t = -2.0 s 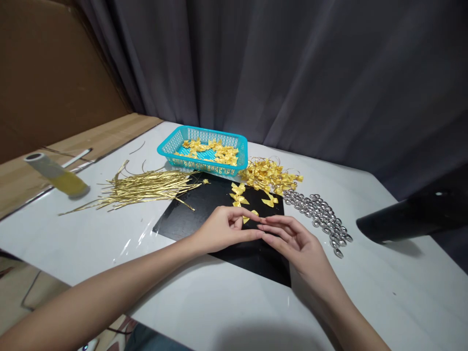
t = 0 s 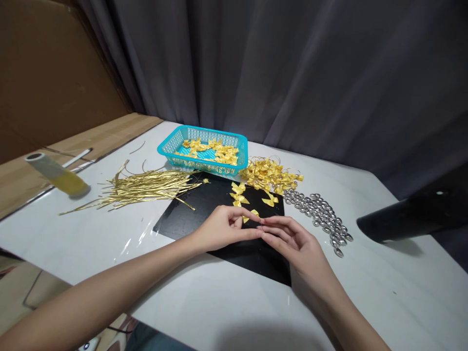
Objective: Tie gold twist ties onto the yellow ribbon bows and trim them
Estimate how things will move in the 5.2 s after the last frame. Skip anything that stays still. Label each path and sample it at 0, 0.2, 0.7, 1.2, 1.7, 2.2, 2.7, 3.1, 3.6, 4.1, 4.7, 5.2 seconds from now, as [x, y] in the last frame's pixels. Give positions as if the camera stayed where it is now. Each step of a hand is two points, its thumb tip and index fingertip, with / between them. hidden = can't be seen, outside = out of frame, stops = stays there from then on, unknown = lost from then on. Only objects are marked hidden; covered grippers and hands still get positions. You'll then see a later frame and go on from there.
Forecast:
right hand: [265, 232]/[267, 222] [265, 232]/[267, 222] [265, 232]/[267, 223] [265, 232]/[267, 222] [263, 231]/[264, 221] [264, 227]/[262, 219] [265, 226]/[263, 219] [265, 227]/[263, 220] [263, 229]/[260, 219] [262, 233]/[255, 211] stops

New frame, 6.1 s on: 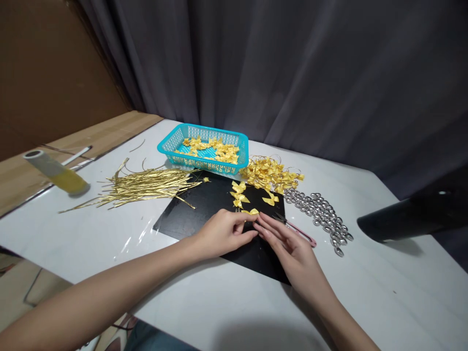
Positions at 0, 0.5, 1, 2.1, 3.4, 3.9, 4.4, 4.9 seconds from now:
thin gold thread: hidden hidden hidden [182, 217] [182, 217] [194, 208] stops
left hand: [257, 233]/[262, 222] [256, 233]/[262, 222] [255, 234]/[261, 222] [255, 245]/[260, 226] outside/[240, 336] [213, 343]/[223, 344] stops
right hand: [264, 230]/[259, 213] [266, 228]/[258, 213] [266, 228]/[256, 213] [262, 231]/[257, 220] [309, 148]/[310, 167] [221, 197]/[224, 194] [216, 209]/[217, 202] [212, 204]/[213, 198]

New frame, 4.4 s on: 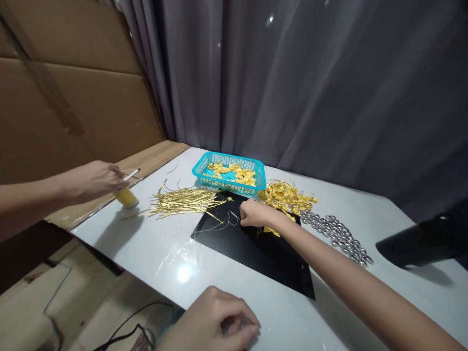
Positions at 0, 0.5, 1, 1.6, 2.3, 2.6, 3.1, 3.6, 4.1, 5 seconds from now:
thin gold thread: [219, 225] [219, 224] [222, 221] [264, 259] [293, 285] [299, 288] [301, 292] [294, 276] [297, 286] [287, 279]
sewing needle: [235, 215] [233, 216] hidden hidden [385, 297] [382, 301] [380, 306] [380, 309] [381, 309] [358, 293]
left hand: [251, 333]/[259, 336] [252, 333]/[258, 338] [249, 331]/[257, 338] [245, 283]/[251, 264] [211, 250]/[212, 248] [219, 252]/[217, 255] [222, 251]/[218, 257] [215, 242]/[211, 248] [224, 246]/[221, 252] [238, 244]/[235, 247]
right hand: [241, 224]/[241, 218] [237, 220]/[237, 215] [246, 220]/[248, 217] [322, 270]/[326, 281] [406, 323]/[402, 312] [401, 327]/[398, 317] [399, 329]/[395, 323] [396, 329]/[397, 328] [401, 327]/[403, 334] [365, 291]/[361, 294]

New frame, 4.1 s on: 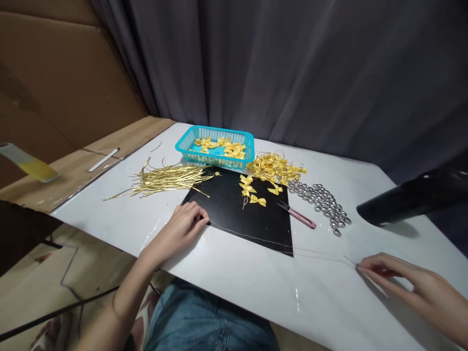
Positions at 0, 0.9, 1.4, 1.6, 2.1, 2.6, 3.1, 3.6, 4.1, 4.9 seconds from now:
thin gold thread: [278, 248] [270, 242] [234, 232] [231, 232] [232, 240] [264, 234] [261, 239] [268, 236] [265, 237] [266, 241]
sewing needle: [350, 260] [325, 249] hidden hidden hidden hidden [348, 264] stops
left hand: [207, 218]/[205, 224] [221, 215]/[218, 218] [220, 214]/[219, 217] [219, 215]/[216, 218] [213, 229]/[214, 233] [236, 198]/[226, 207] [263, 190]/[249, 189] [251, 180]/[251, 186] [223, 235]/[221, 242] [213, 228]/[214, 234]
right hand: [365, 272]/[366, 277] [337, 246]/[333, 250] [223, 218]/[221, 221] [222, 221]/[222, 223] [237, 228]/[234, 233] [245, 201]/[242, 184] [247, 210]/[242, 198] [280, 184]/[281, 184] [274, 184]/[276, 183] [273, 186]/[276, 185]

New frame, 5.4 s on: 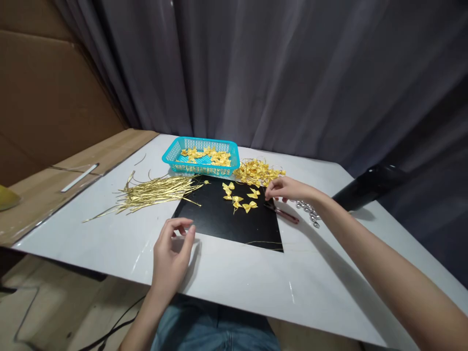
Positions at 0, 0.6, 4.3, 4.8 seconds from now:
yellow thread spool: [6, 198] [6, 198] hidden outside
sewing needle: [266, 200] [250, 232] hidden hidden
left hand: [194, 228]/[192, 226] [246, 234]/[248, 241] unknown
right hand: [263, 194]/[265, 196] [252, 227]/[254, 229] unknown

